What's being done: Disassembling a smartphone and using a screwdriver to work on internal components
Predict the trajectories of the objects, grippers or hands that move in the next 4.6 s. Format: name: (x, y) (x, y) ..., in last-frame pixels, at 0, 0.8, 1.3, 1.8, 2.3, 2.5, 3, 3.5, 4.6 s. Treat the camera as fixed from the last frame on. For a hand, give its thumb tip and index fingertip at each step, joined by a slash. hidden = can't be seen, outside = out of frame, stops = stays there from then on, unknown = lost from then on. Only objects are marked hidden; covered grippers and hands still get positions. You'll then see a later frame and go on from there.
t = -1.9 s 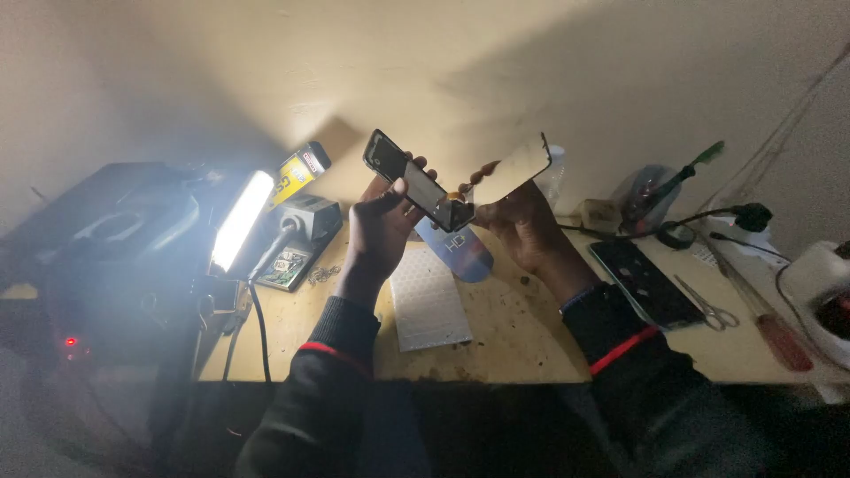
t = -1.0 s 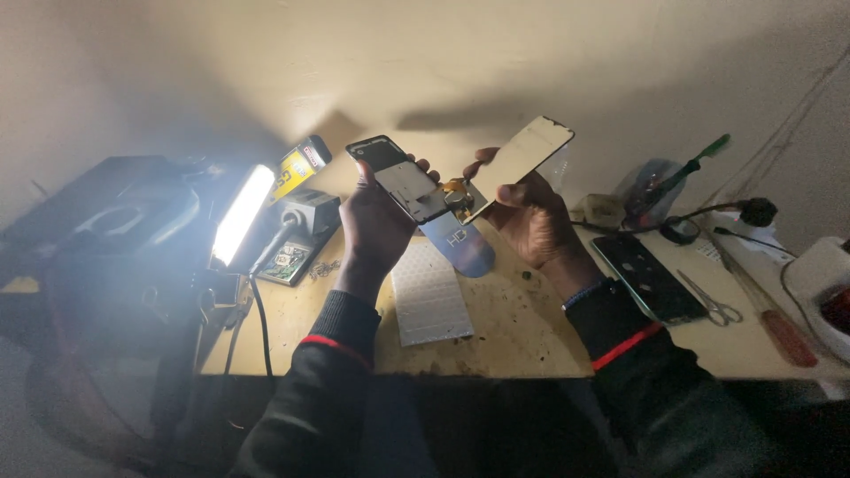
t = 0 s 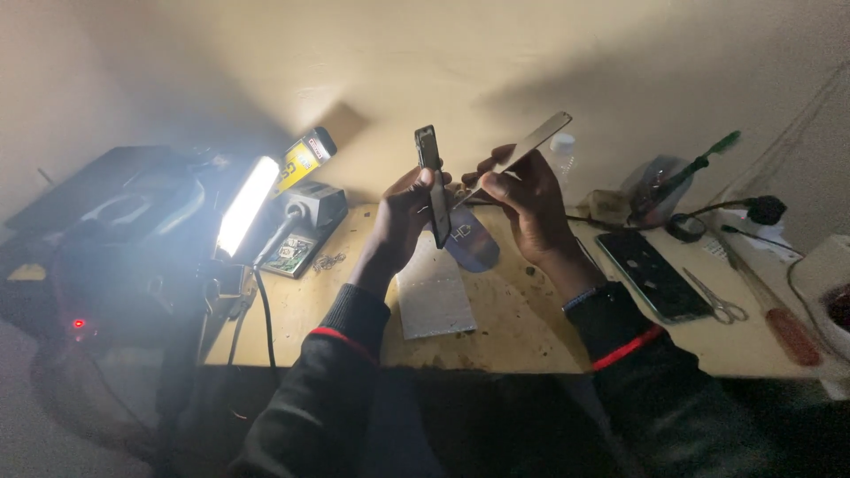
smartphone chassis with circuit board: (433, 186) (421, 184) (421, 197) (442, 224) (432, 241) (432, 251) (437, 263) (471, 291) (471, 291)
phone display panel with orange flex cable: (515, 158) (509, 149) (485, 186) (493, 176) (482, 174) (493, 171) (492, 171) (489, 171) (481, 170)
white bubble wrap sleeve: (434, 288) (434, 288) (434, 288) (434, 288) (434, 288) (434, 288) (434, 288) (437, 299) (452, 306)
blue phone back cover: (466, 235) (466, 235) (466, 235) (494, 218) (507, 248) stops
left hand: (431, 172)/(442, 168) (384, 152)/(422, 160) (395, 162)/(414, 188) (434, 189)/(435, 216) (425, 184)/(430, 218) (423, 201)/(417, 230) (411, 233)/(397, 234) (425, 224)/(406, 231) (440, 245)/(438, 242)
right hand: (487, 176)/(498, 153) (507, 164)/(488, 151) (474, 201)/(477, 205) (490, 207)/(498, 209) (472, 188)/(472, 204) (466, 170)/(471, 198) (467, 158)/(466, 190) (481, 150)/(471, 174) (487, 141)/(482, 155)

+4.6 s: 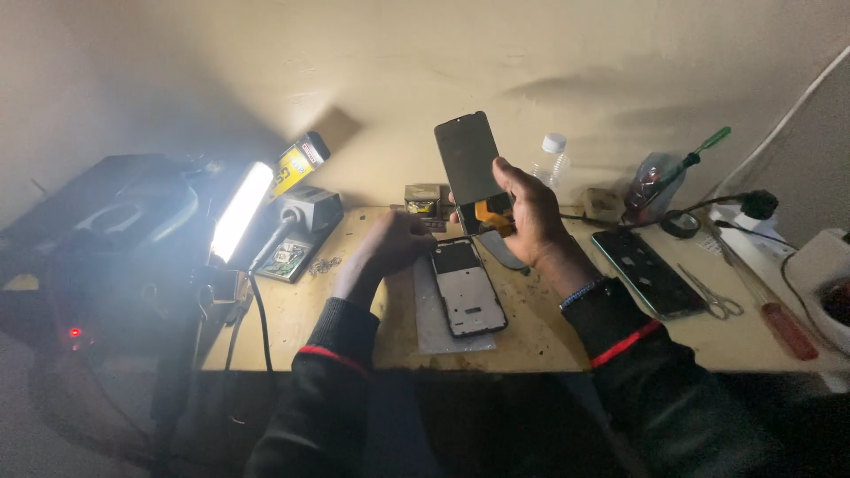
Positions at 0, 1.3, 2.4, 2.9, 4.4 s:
phone display panel with orange flex cable: (471, 167) (462, 196) (423, 190) (421, 202) (356, 264)
left hand: (434, 244)/(432, 240) (444, 195)/(444, 194) (396, 173)/(406, 184) (414, 185)/(414, 186) (436, 215)/(446, 207)
right hand: (475, 138)/(473, 153) (486, 174)/(481, 175) (453, 213)/(446, 193) (449, 214)/(445, 202) (465, 238)/(468, 242)

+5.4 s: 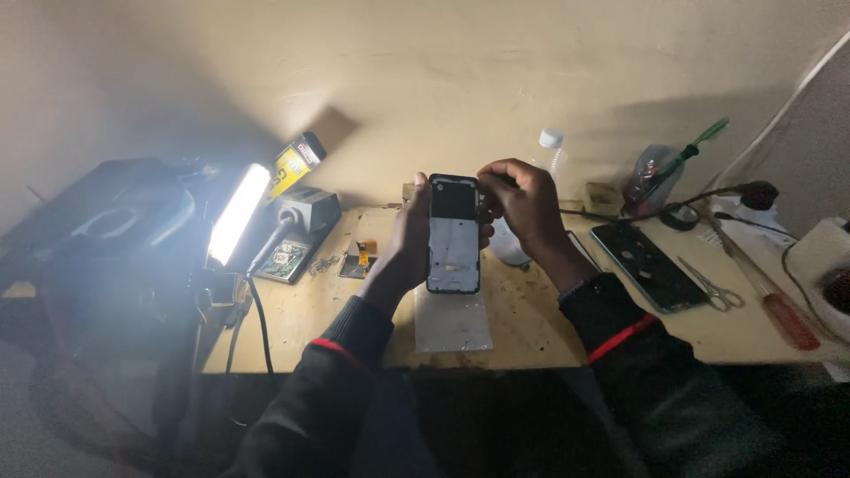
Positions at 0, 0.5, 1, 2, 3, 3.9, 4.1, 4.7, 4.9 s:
smartphone chassis with circuit board: (453, 234) (445, 228) (447, 230) (444, 222) (439, 220) (439, 219) (435, 221) (424, 212) (442, 224)
left hand: (421, 171)/(479, 193) (418, 162)/(441, 176) (419, 162)/(450, 180) (403, 168)/(464, 182) (396, 170)/(448, 179) (400, 171)/(444, 181) (400, 169)/(458, 183) (380, 162)/(439, 174) (404, 165)/(464, 185)
right hand: (480, 178)/(475, 178) (447, 210)/(471, 206) (467, 191)/(476, 199) (481, 180)/(473, 181) (441, 205)/(452, 228) (443, 219)/(449, 226) (471, 185)/(471, 190) (478, 187)/(473, 190) (470, 186)/(465, 183)

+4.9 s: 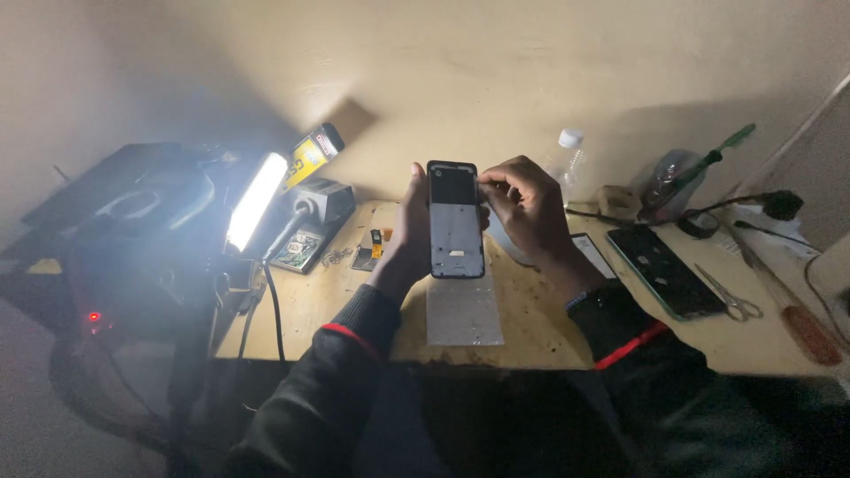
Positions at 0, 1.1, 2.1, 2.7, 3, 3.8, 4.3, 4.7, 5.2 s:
smartphone chassis with circuit board: (456, 220) (476, 233) (467, 229) (452, 215) (450, 214) (457, 217) (461, 217) (459, 219) (464, 225)
left hand: (419, 160)/(478, 183) (438, 173)/(492, 197) (443, 170)/(490, 192) (419, 157)/(476, 172) (411, 166)/(467, 180) (422, 163)/(473, 182) (428, 167)/(480, 176) (425, 157)/(483, 173) (430, 164)/(486, 180)
right hand: (484, 184)/(480, 180) (459, 211)/(462, 207) (516, 175)/(518, 170) (501, 176)/(493, 176) (466, 196)/(477, 193) (503, 174)/(506, 186) (480, 180)/(492, 183) (506, 166)/(503, 183) (510, 169)/(495, 171)

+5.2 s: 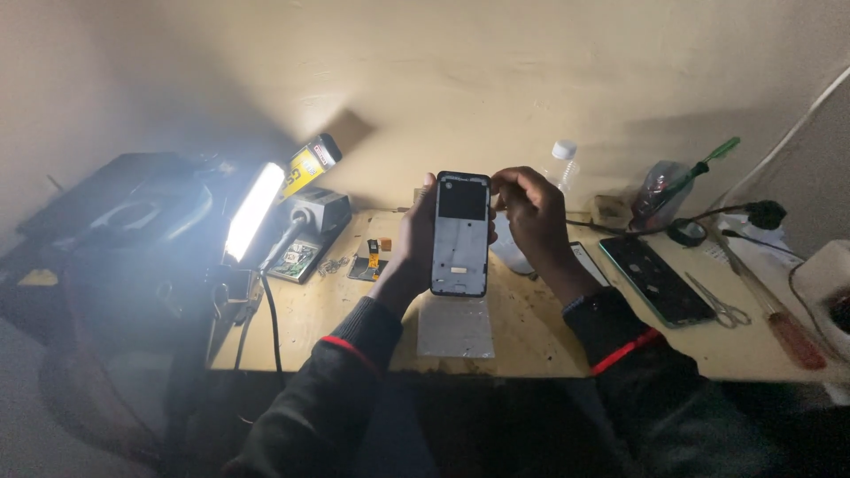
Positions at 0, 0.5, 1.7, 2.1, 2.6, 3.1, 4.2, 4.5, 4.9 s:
smartphone chassis with circuit board: (461, 235) (465, 243) (454, 233) (466, 229) (470, 234) (458, 232) (442, 246) (436, 250) (438, 259)
left hand: (427, 175)/(482, 191) (438, 182)/(491, 204) (425, 169)/(477, 194) (466, 174)/(477, 196) (445, 177)/(461, 192) (434, 184)/(446, 189) (435, 203)/(437, 195) (423, 206)/(426, 195) (433, 226)/(440, 211)
right hand: (505, 181)/(491, 183) (503, 173)/(488, 185) (492, 189)/(478, 191) (481, 189)/(475, 184) (488, 203)/(482, 174) (502, 188)/(486, 174) (497, 205)/(479, 203) (481, 240)/(470, 233) (487, 206)/(477, 204)

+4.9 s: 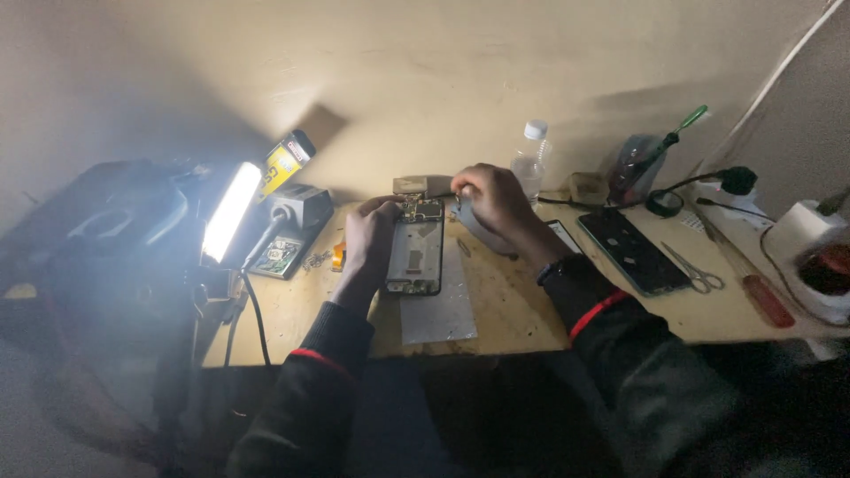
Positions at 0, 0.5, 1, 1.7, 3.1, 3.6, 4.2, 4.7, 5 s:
smartphone chassis with circuit board: (416, 247) (410, 232) (413, 241) (424, 257) (424, 248) (462, 269) (465, 285) stops
white bubble wrap sleeve: (438, 296) (438, 296) (460, 295) (453, 307) (448, 314) (478, 282) stops
left hand: (407, 215)/(415, 199) (382, 194)/(384, 181) (396, 199)/(400, 186) (412, 215)/(417, 201) (400, 209)/(404, 199) (436, 223)/(433, 214) (436, 230)/(442, 224) (432, 218)/(426, 212) (430, 216)/(425, 203)
right hand: (463, 190)/(453, 189) (435, 244)/(431, 233) (463, 243)/(456, 236) (458, 243)/(459, 244) (461, 262)/(457, 257) (469, 229)/(472, 224) (476, 206)/(469, 205) (493, 175)/(485, 188) (531, 166)/(521, 168)

